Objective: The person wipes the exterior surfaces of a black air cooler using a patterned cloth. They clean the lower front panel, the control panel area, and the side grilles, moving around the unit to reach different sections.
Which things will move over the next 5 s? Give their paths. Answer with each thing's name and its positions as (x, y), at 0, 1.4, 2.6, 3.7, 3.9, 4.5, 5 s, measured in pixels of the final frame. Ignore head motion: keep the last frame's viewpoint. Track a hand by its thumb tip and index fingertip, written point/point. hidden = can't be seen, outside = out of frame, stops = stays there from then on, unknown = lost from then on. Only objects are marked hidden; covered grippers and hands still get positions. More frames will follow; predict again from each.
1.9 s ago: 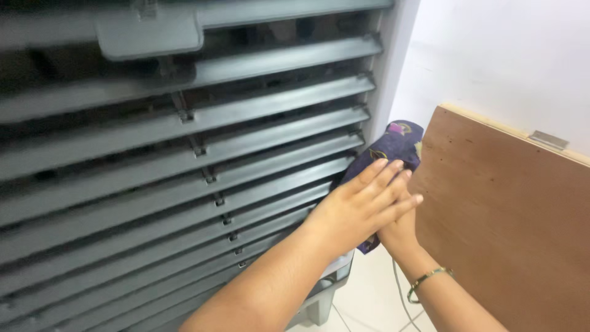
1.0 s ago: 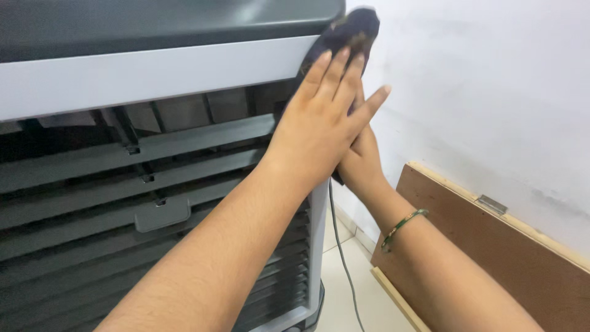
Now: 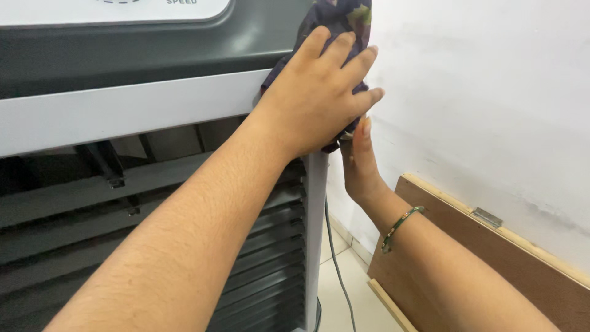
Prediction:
purple floral cloth: (327, 55) (215, 62) (136, 70) outside outside outside outside
left hand: (355, 102)/(379, 85) (234, 83)/(261, 55) (133, 99)/(143, 36) outside outside unknown
right hand: (368, 118)/(337, 93) (288, 57)/(280, 8) (202, 83)/(217, 2) (188, 117)/(215, 8) (181, 119)/(219, 7) (186, 120)/(222, 12) (190, 119)/(226, 11)

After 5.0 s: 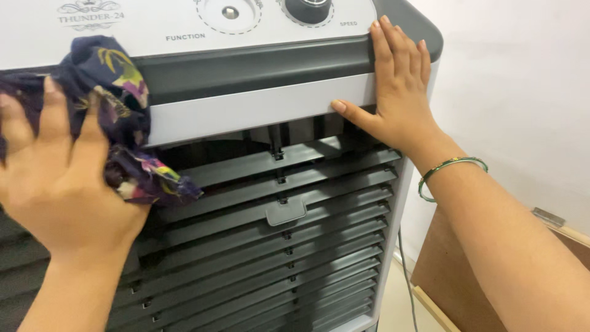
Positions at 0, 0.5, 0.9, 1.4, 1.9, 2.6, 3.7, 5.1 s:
purple floral cloth: (101, 115) (370, 82) (399, 54) (405, 55) (408, 45) (354, 67) (43, 94) (181, 58)
left hand: (134, 154)/(95, 113) (377, 109)/(390, 67) (406, 82)/(419, 32) (415, 88)/(442, 42) (411, 74)/(431, 37) (358, 105)/(383, 82) (117, 141)/(86, 98) (239, 81)/(236, 46)
right hand: (335, 107)/(378, 27) (409, 91)/(408, 26) (430, 77)/(424, 7) (406, 115)/(452, 28) (405, 94)/(432, 16) (366, 123)/(390, 55) (237, 136)/(227, 41) (242, 121)/(254, 22)

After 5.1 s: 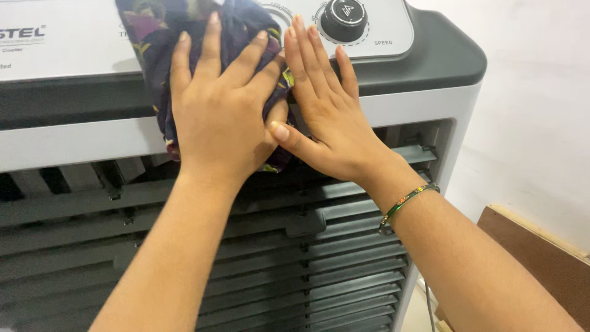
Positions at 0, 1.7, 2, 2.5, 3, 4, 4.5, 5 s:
purple floral cloth: (217, 69) hidden (116, 91) (336, 75) (406, 54) (437, 61) (456, 50) (468, 64)
right hand: (267, 132)/(288, 37) (254, 153)/(261, 64) (282, 157)/(276, 73) (430, 134)/(444, 65) (436, 171)/(446, 103) (461, 142)/(452, 82) (461, 155)/(447, 87) (448, 133)/(428, 82)

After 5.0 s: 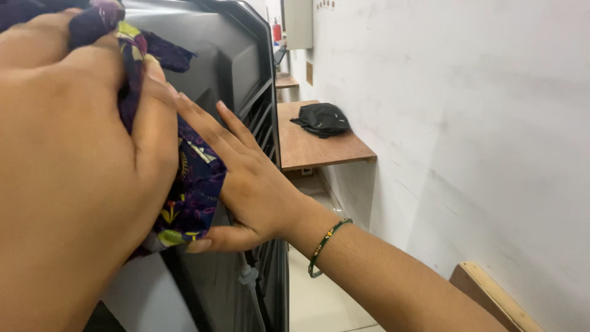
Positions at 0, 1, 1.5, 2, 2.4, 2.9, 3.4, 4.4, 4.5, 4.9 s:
purple floral cloth: (157, 129) (186, 90) (226, 85) (205, 51) (187, 58) (214, 45) (253, 46) (249, 70) (249, 70) (252, 54)
left hand: (136, 86)/(121, 72) (166, 40)/(151, 38) (240, 73)/(224, 45) (241, 44)/(219, 42) (213, 81)/(187, 21) (230, 81)/(221, 46) (268, 60)/(259, 41) (268, 100)/(257, 77) (265, 93)/(256, 71) (272, 76)/(268, 55)
right hand: (193, 245)/(166, 144) (258, 167)/(228, 109) (254, 161)/(233, 110) (259, 116)/(257, 75) (258, 113)/(247, 68) (262, 111)/(244, 69) (290, 90)/(266, 42) (269, 101)/(255, 51) (276, 100)/(259, 50) (286, 73)/(269, 33)

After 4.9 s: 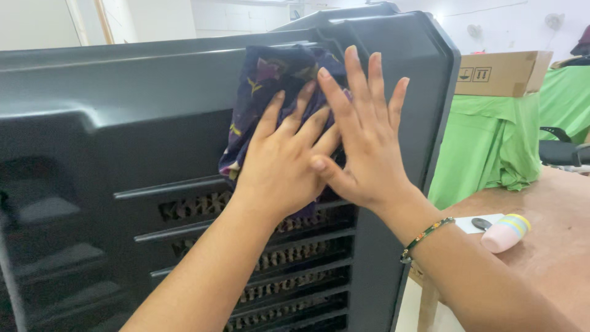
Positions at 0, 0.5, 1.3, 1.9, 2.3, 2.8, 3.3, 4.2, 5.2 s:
purple floral cloth: (281, 111) (294, 87) (56, 87) (224, 77) (230, 89) (254, 63) (394, 62) (423, 63) (430, 22)
left hand: (327, 155)/(340, 117) (351, 93)/(343, 52) (124, 65)/(94, 42) (274, 52)/(241, 60) (281, 97)/(277, 53) (316, 63)/(299, 50) (398, 62)/(396, 36) (342, 124)/(341, 74) (344, 121)/(341, 73)
right hand: (309, 162)/(327, 78) (331, 153)/(358, 75) (265, 126)/(272, 68) (286, 131)/(307, 39) (288, 131)/(313, 35) (271, 159)/(318, 41) (338, 139)/(399, 88) (393, 109)/(401, 63) (371, 39)/(394, 18)

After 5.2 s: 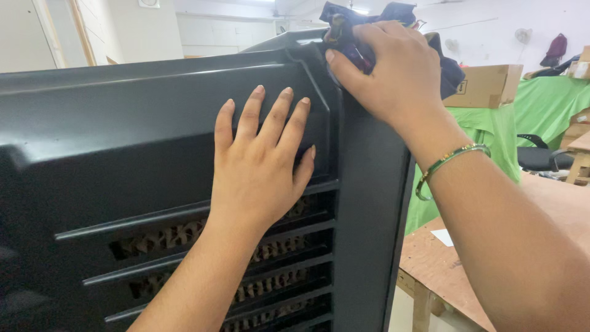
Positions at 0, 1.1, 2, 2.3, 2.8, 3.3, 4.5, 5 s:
purple floral cloth: (392, 46) (395, 155) (396, 164) (390, 202) (335, 127) (310, 146) (193, 201) (124, 185)
left hand: (309, 147)/(302, 99) (308, 148)/(301, 101) (305, 149)/(301, 100) (311, 152)/(300, 102) (341, 222)/(374, 143) (291, 191)/(323, 154) (199, 242)/(195, 196) (186, 224)/(151, 162)
right hand: (334, 63)/(357, 41) (349, 183)/(370, 144) (350, 197)/(382, 163) (349, 232)/(375, 197) (415, 202)/(344, 132) (318, 216)/(344, 140) (299, 184)/(299, 142) (297, 189)/(300, 146)

